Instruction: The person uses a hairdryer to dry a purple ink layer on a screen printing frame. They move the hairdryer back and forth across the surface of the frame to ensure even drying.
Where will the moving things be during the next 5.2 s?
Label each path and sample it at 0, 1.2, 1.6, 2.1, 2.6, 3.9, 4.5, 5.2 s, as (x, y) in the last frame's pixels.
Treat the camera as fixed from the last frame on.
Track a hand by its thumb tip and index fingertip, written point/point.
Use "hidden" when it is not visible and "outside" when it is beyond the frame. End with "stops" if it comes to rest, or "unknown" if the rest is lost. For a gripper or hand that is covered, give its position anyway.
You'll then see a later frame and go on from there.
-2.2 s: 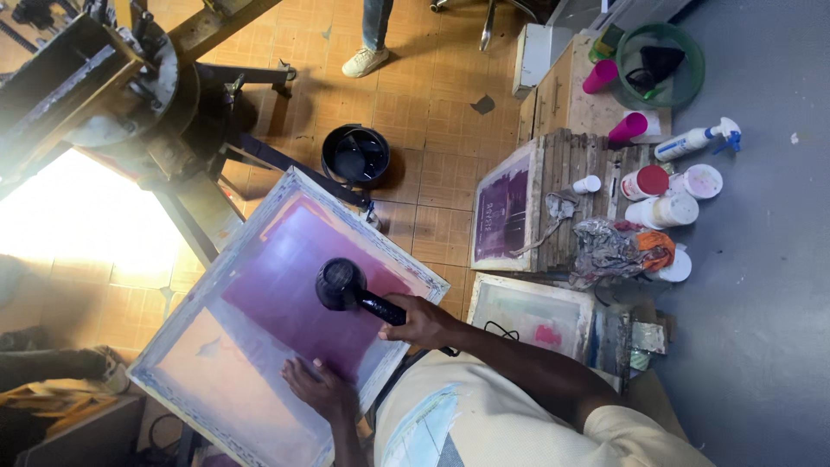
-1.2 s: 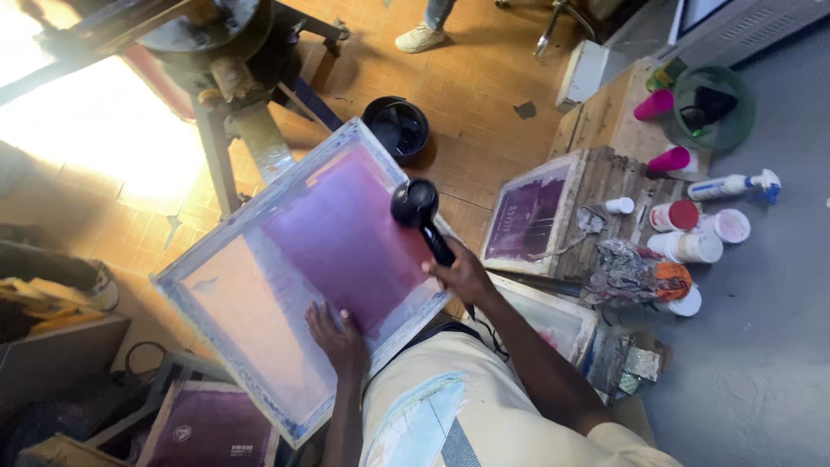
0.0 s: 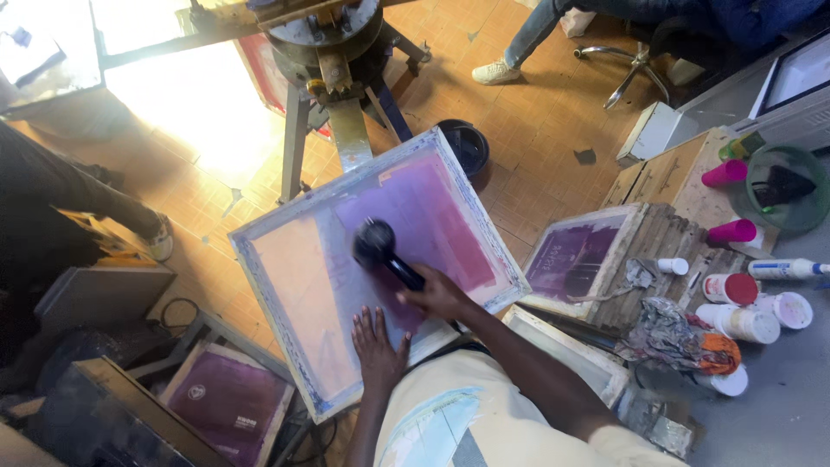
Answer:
black hairdryer: (379, 249) (423, 286) (393, 238) (427, 281) (436, 261) (434, 281) (371, 211) (477, 259)
left hand: (408, 336)/(378, 310) (405, 325)/(376, 304) (404, 326)/(376, 306) (401, 320)/(374, 304) (402, 321)/(375, 302) (413, 323)/(380, 300) (418, 336)/(389, 320) (430, 317)/(397, 302)
right hand: (398, 297)/(396, 274) (446, 339)/(443, 319) (411, 290)/(412, 269) (449, 332)/(443, 305) (451, 316)/(448, 284) (454, 336)/(449, 313) (388, 264)/(391, 244) (494, 316)/(490, 289)

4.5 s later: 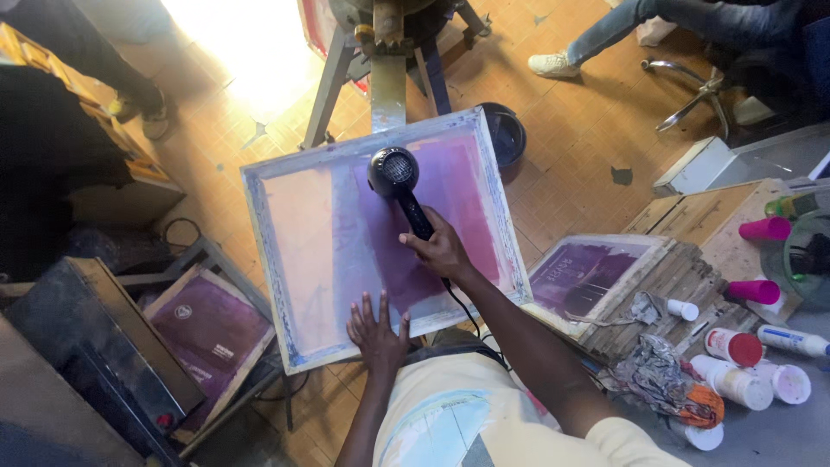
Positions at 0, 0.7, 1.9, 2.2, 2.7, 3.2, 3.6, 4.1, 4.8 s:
black hairdryer: (396, 179) (492, 257) (436, 200) (402, 197) (462, 266) (526, 252) (517, 212) (500, 166) (431, 146)
left hand: (410, 316)/(384, 294) (427, 301)/(397, 277) (419, 304)/(388, 281) (421, 303)/(390, 281) (426, 306)/(389, 282) (419, 300)/(385, 277) (417, 302)/(383, 281) stops
right hand: (399, 239)/(407, 219) (494, 319)/(497, 290) (439, 259)/(442, 242) (412, 252)/(416, 227) (475, 327)/(471, 302) (523, 310)/(526, 292) (506, 271)/(512, 260) (489, 226)/(496, 220) (433, 204)/(440, 181)

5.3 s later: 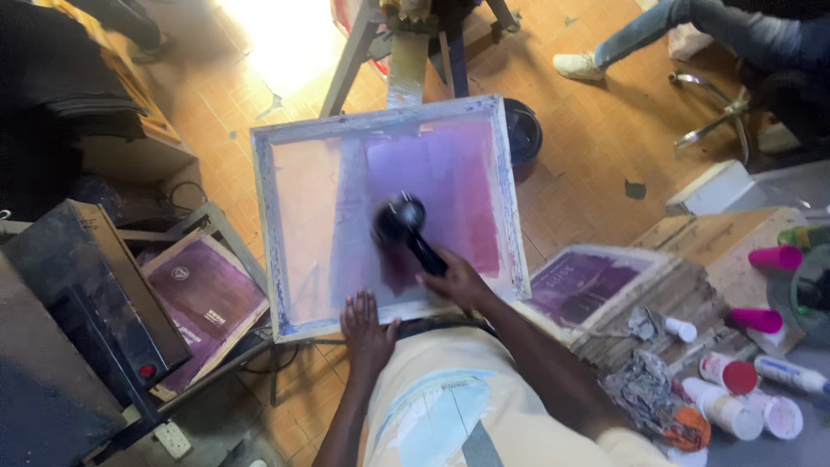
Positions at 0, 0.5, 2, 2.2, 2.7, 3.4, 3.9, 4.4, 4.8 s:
black hairdryer: (402, 224) (487, 256) (554, 233) (501, 222) (420, 189) (418, 199) (505, 196) (474, 154) (465, 94)
screen printing frame with purple ink patch: (389, 218) (388, 212) (355, 191) (338, 188) (322, 185) (324, 171) (331, 162) stops
left hand: (400, 317)/(368, 291) (351, 319)/(366, 290) (224, 223)/(240, 156) (234, 199)/(212, 153) (237, 171)/(206, 136) (250, 140)/(216, 108) (258, 131)/(225, 98) (255, 127)/(224, 107) (254, 129)/(223, 108)
right hand: (417, 275)/(417, 248) (489, 318)/(490, 300) (510, 280)/(513, 254) (481, 267)/(477, 255) (399, 243)/(406, 235) (403, 250)/(415, 254) (476, 241)/(484, 233) (446, 206)/(455, 203) (433, 157)/(445, 150)

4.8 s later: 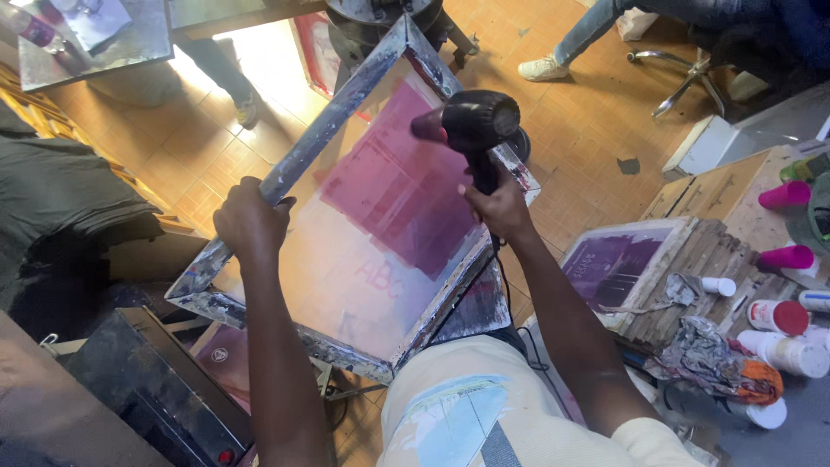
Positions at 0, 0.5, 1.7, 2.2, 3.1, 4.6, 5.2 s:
black hairdryer: (473, 127) (448, 142) (489, 219) (550, 195) (486, 138) (447, 187) (533, 210)
left hand: (289, 204)/(260, 194) (293, 201)/(262, 192) (267, 164)/(262, 189) (274, 164)/(269, 187) (288, 175)/(265, 187) (289, 175)/(264, 187) (299, 192)/(265, 187)
right hand: (459, 188)/(466, 179) (438, 209)/(439, 194) (483, 274)/(487, 266) (528, 245)/(535, 235) (474, 198)/(489, 178) (442, 242)/(456, 239) (520, 258)/(525, 245)

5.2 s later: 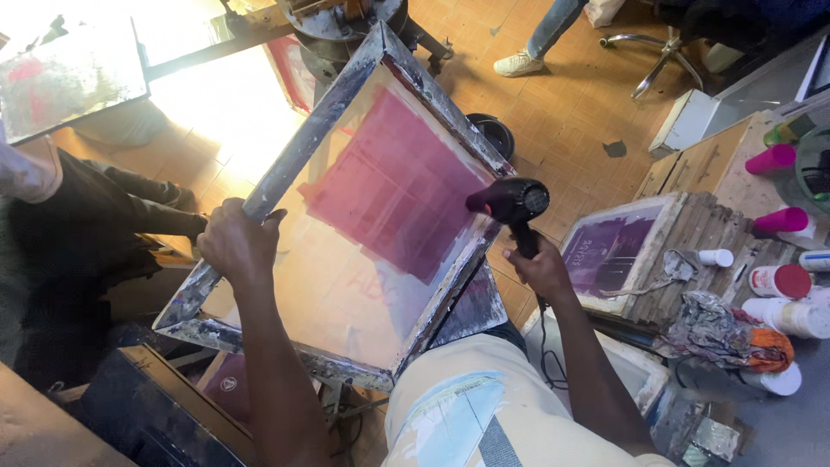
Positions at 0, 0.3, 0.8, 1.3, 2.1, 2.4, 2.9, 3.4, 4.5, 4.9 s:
black hairdryer: (514, 205) (505, 203) (460, 201) (471, 129) (431, 144) (439, 137) (410, 172) (445, 200) (498, 232) (517, 207)
right hand: (506, 253)/(510, 240) (502, 251)/(515, 246) (455, 256)/(468, 255) (453, 193)/(460, 184) (427, 208)/(431, 196) (434, 188)/(447, 184) (412, 239)/(421, 223) (444, 256)/(452, 247) (496, 288)/(498, 276) (506, 252)/(515, 244)

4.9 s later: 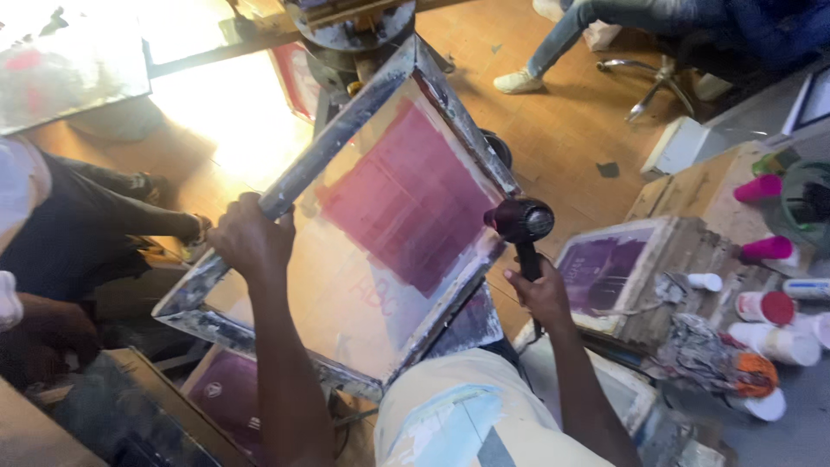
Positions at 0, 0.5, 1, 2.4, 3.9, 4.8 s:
black hairdryer: (521, 224) (514, 205) (492, 178) (465, 135) (384, 205) (392, 216)
left hand: (286, 211)/(259, 207) (285, 217)/(260, 211) (285, 214)/(260, 211) (281, 219)/(257, 212) (283, 192)/(256, 209) (289, 199)/(255, 210)
right hand: (508, 269)/(518, 261) (503, 258)/(510, 253) (481, 235)/(490, 229) (445, 196)/(460, 190) (390, 263)/(395, 253) (399, 275)/(408, 269)

